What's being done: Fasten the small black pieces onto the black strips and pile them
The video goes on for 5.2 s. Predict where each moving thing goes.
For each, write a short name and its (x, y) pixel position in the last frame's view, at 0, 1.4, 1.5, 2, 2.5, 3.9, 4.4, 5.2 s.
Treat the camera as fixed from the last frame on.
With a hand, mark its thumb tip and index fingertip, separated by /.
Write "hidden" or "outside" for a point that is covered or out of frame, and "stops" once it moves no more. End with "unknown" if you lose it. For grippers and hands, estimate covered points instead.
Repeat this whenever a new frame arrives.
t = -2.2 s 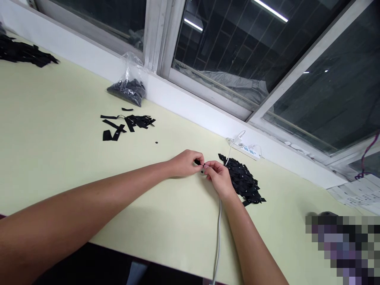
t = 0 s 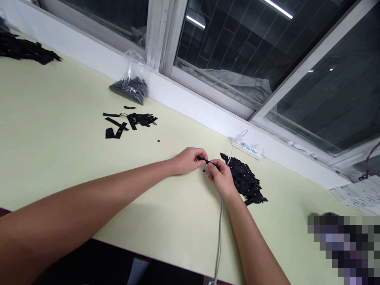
left hand: (205, 162)/(207, 163) (201, 155)/(203, 156) (201, 155)/(203, 156) (200, 155)/(203, 157) (203, 160)/(205, 163) (205, 163)/(207, 165) stops
right hand: (208, 163)/(208, 165) (204, 170)/(204, 172) (204, 170)/(205, 173) (206, 170)/(207, 174) (215, 161)/(217, 159) (206, 164)/(211, 162) (208, 163)/(212, 163) (209, 163)/(212, 162)

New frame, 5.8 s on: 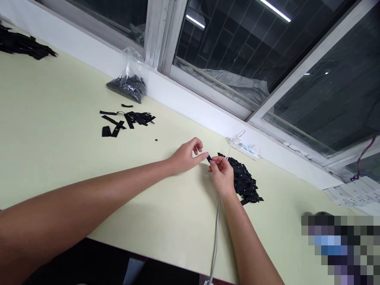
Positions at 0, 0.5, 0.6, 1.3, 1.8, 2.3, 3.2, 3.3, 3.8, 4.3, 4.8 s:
left hand: (207, 155)/(202, 151) (205, 155)/(191, 155) (203, 155)/(195, 156) (195, 159)/(192, 161) (208, 154)/(206, 141) (207, 150)/(195, 158) (214, 170)/(212, 147) (214, 169)/(211, 147) (207, 150)/(189, 153) (208, 164)/(209, 162) (205, 161)/(206, 162)

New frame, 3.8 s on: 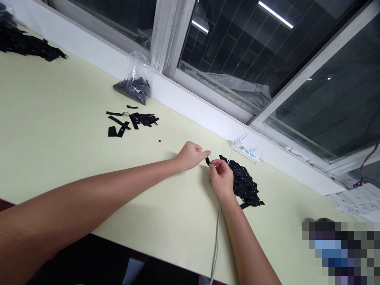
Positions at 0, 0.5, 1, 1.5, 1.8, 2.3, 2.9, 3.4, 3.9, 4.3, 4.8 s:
black fabric strip: (208, 162) (206, 162) (205, 161) (205, 159) (206, 160) (206, 161) (207, 164) (206, 165) (206, 163) (201, 159) (206, 159)
left hand: (209, 153)/(192, 155) (210, 166)/(211, 164) (208, 163)/(208, 164) (205, 160)/(205, 160) (206, 161)/(206, 162) (207, 162)/(206, 163) (208, 165)/(208, 166) (208, 167)/(208, 168) (208, 166)/(207, 167) (205, 161)/(206, 163) (207, 162)/(207, 162)
right hand: (210, 165)/(211, 163) (209, 165)/(210, 163) (209, 164)/(208, 163) (231, 173)/(230, 173) (233, 170)/(235, 173) (216, 161)/(228, 173) (222, 162)/(214, 165) unknown

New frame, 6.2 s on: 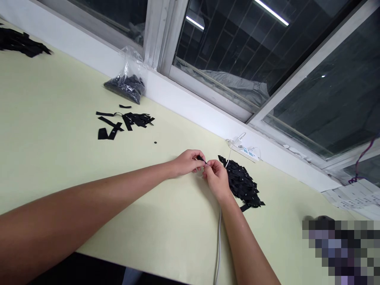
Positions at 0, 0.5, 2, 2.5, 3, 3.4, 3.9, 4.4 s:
black fabric strip: hidden hidden hidden hidden (182, 144) (203, 167) (204, 167) (201, 160)
left hand: (206, 164)/(205, 163) (206, 162)/(205, 160) (198, 154)/(189, 154) (148, 129)/(149, 127) (182, 132)/(189, 130) (206, 157)/(207, 156) (205, 162)/(204, 162) (201, 158)/(199, 157)
right hand: (205, 164)/(206, 166) (209, 161)/(211, 161) (215, 164)/(224, 175) (214, 165)/(223, 175) (213, 163)/(221, 173) (205, 162)/(203, 162) (203, 164)/(202, 163) (202, 165)/(202, 163)

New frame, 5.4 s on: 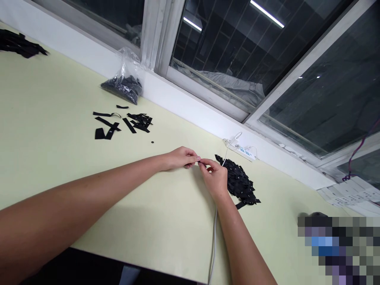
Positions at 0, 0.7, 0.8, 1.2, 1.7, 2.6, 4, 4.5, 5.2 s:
left hand: (202, 159)/(199, 164) (198, 165)/(197, 166) (198, 166)/(198, 167) (195, 168)/(196, 170) (193, 171)/(194, 174) (195, 167)/(198, 170) (198, 164)/(200, 168) (197, 160)/(196, 163) (197, 161)/(194, 163)

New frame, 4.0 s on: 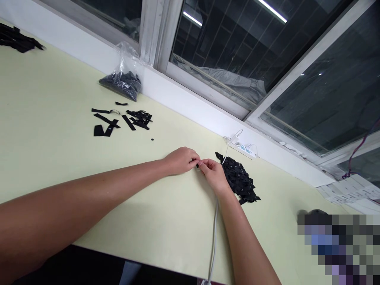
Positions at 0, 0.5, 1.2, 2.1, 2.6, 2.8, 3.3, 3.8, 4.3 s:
black fabric strip: (197, 164) (196, 160) (192, 156) stops
left hand: (198, 162)/(200, 166) (197, 158)/(196, 161) (197, 159)/(194, 160) (196, 159)/(197, 162) (196, 160)/(198, 162) (197, 160)/(198, 163) (197, 161)/(198, 162) (198, 161)/(199, 163) (196, 160)/(200, 160)

